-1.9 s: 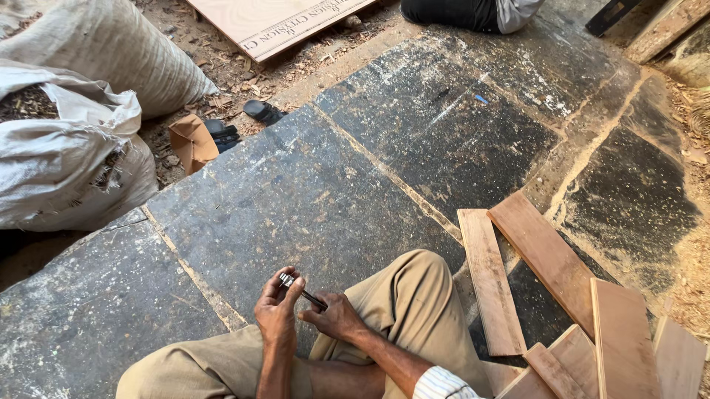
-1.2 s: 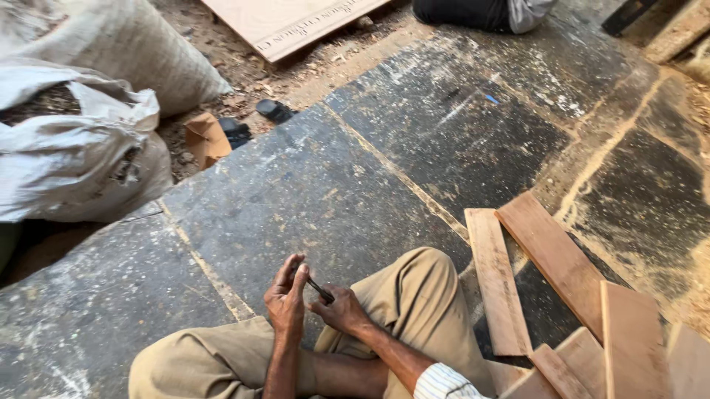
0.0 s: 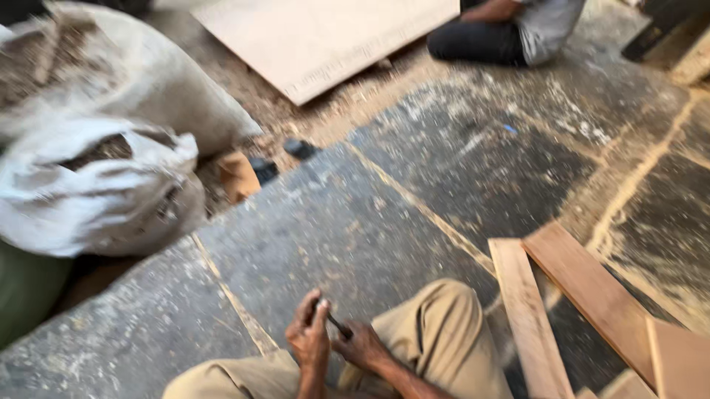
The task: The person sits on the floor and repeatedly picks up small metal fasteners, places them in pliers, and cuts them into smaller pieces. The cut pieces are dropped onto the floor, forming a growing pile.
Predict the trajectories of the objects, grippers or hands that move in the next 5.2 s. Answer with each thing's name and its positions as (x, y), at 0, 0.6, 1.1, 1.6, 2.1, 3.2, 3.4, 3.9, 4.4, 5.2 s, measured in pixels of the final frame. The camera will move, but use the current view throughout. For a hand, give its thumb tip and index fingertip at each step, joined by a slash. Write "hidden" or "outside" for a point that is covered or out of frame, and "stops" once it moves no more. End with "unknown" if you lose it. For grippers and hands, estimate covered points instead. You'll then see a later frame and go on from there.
black metal pincer pliers: (336, 324) (333, 327) (337, 323) (336, 322) (334, 319) (335, 329) (334, 307) (360, 284) (355, 286) (353, 292)
small corrugated metal fastener: (313, 307) (312, 314) (316, 303) (314, 302) (313, 301) (303, 308) (266, 383) outside outside hidden
left hand: (323, 301)/(314, 289) (306, 303)/(314, 304) (325, 305)/(317, 294) (316, 301)/(314, 295) (324, 302)/(318, 294) (282, 296)/(296, 298) (211, 361)/(231, 371) outside outside outside
right hand: (333, 340)/(345, 337) (330, 348)/(349, 340) (330, 344)/(349, 342) (331, 342)/(349, 340) (330, 341)/(348, 338) (339, 348)/(335, 361) (347, 319)/(349, 331) (363, 276)/(374, 292) (348, 298)/(359, 302) (354, 301)/(365, 310)

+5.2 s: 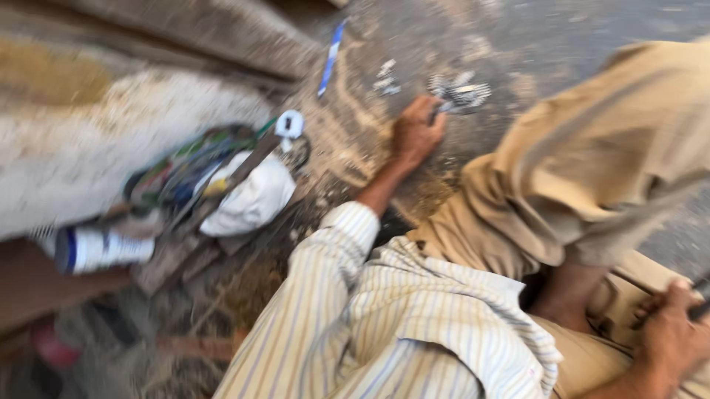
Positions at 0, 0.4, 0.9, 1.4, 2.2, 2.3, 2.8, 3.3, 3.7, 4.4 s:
black metal pincer pliers: (699, 293) outside outside outside outside outside (697, 333) (693, 320) (639, 265) (625, 269)
small corrugated metal fastener: (444, 106) (443, 106) (700, 226) outside outside outside outside (700, 275) (673, 259) (642, 240)
left hand: (438, 114)/(438, 106) (441, 107)/(443, 109) (671, 208)/outside outside outside outside outside outside outside/(709, 243) (660, 230)/(653, 237)
right hand: (679, 290)/(658, 302) (680, 300)/(683, 312) outside outside outside (706, 357)/outside (682, 349)/outside (680, 332)/(698, 332) (628, 259)/(620, 261) (611, 270)/(612, 282)

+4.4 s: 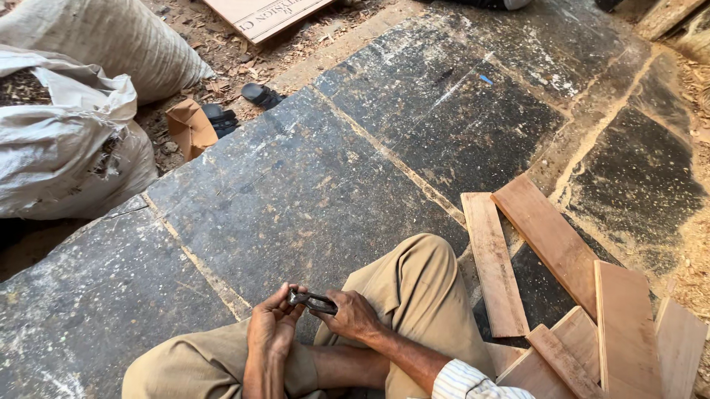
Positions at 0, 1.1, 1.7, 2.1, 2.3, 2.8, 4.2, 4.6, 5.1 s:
left hand: (282, 287)/(290, 287) (298, 290)/(288, 277) (281, 281)/(292, 281) (279, 284)/(288, 284) (290, 287)/(292, 278) (300, 289)/(290, 276) (281, 282)/(287, 281) (287, 281)/(291, 276) (303, 285)/(295, 274)
right hand: (315, 313)/(329, 305) (309, 321)/(330, 319) (308, 317)/(326, 317) (309, 319)/(329, 313) (311, 318)/(328, 315) (309, 318)/(324, 315) (310, 316)/(324, 309) (310, 318)/(327, 317) (312, 319)/(328, 317)

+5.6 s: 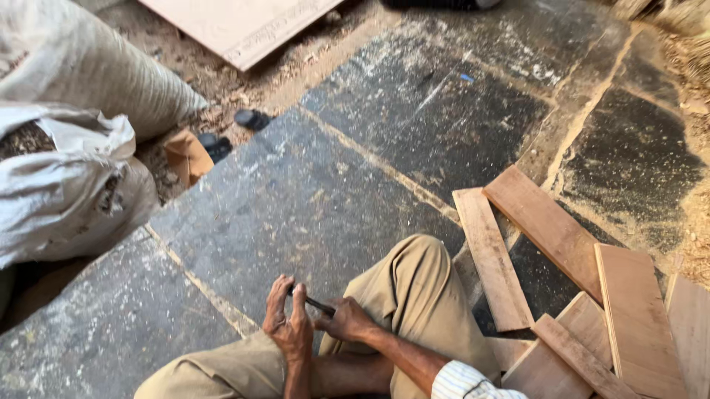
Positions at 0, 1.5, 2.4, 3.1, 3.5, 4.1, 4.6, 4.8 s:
left hand: (298, 289)/(290, 280) (296, 291)/(288, 280) (278, 290)/(286, 292) (295, 292)/(286, 284) (278, 289)/(288, 287) (299, 292)/(290, 283) (296, 295)/(284, 285) (294, 294)/(285, 287)

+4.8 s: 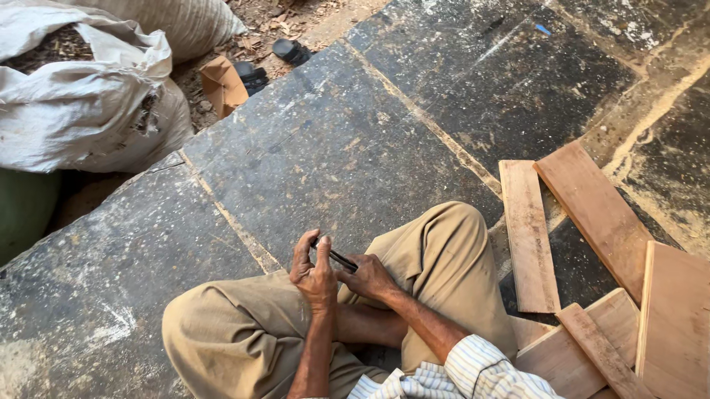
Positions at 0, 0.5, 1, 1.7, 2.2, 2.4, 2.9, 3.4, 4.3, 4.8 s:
black metal pincer pliers: (339, 259) (339, 260) (341, 259) (336, 257) (341, 257) (338, 257) (334, 256) (341, 257) (336, 259) (334, 274)
left hand: (323, 241)/(315, 233) (304, 239)/(316, 240) (321, 242)/(319, 230) (309, 240)/(312, 230) (315, 239)/(318, 229) (326, 240)/(318, 227) (303, 234)/(310, 231) (322, 237)/(321, 230) (298, 234)/(309, 233) (300, 231)/(312, 234)
right hand: (336, 273)/(350, 272) (332, 275)/(345, 270) (332, 276)/(348, 274) (332, 275)/(345, 269) (335, 274)/(344, 266) (335, 276)/(346, 266) (336, 276)/(345, 265) (335, 274)/(341, 259) (341, 274)/(350, 261) (341, 291)/(343, 291)

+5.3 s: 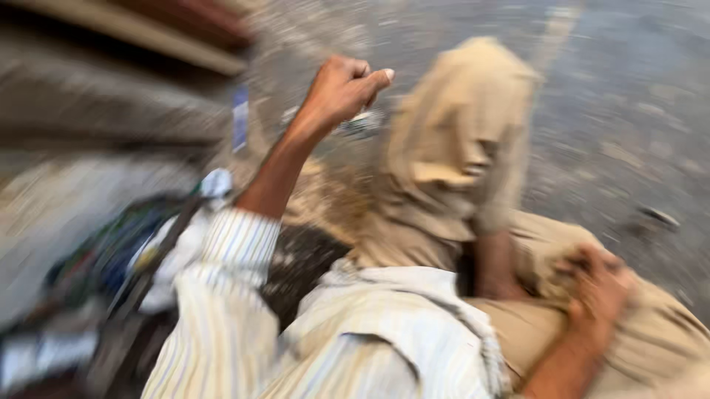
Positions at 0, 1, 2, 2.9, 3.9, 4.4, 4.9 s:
black metal pincer pliers: (621, 242) (573, 199) (600, 225) (643, 249) (590, 208) (567, 207) (562, 215)
small corrugated metal fastener: hidden (367, 98) (372, 57) (655, 203) (621, 169) (601, 177) (618, 193)
left hand: (380, 79)/(358, 102) (360, 91)/(354, 92) (368, 60)/(369, 51) (640, 199)/(704, 169) (627, 188)/(641, 166) (601, 194)/(610, 172) (619, 211)/(632, 189)
right hand: (576, 252)/(587, 248) (554, 218)/(572, 225) (581, 231)/(576, 243) (641, 261)/(674, 246) (576, 203)/(588, 201) (555, 202)/(547, 212) (552, 208)/(548, 208)

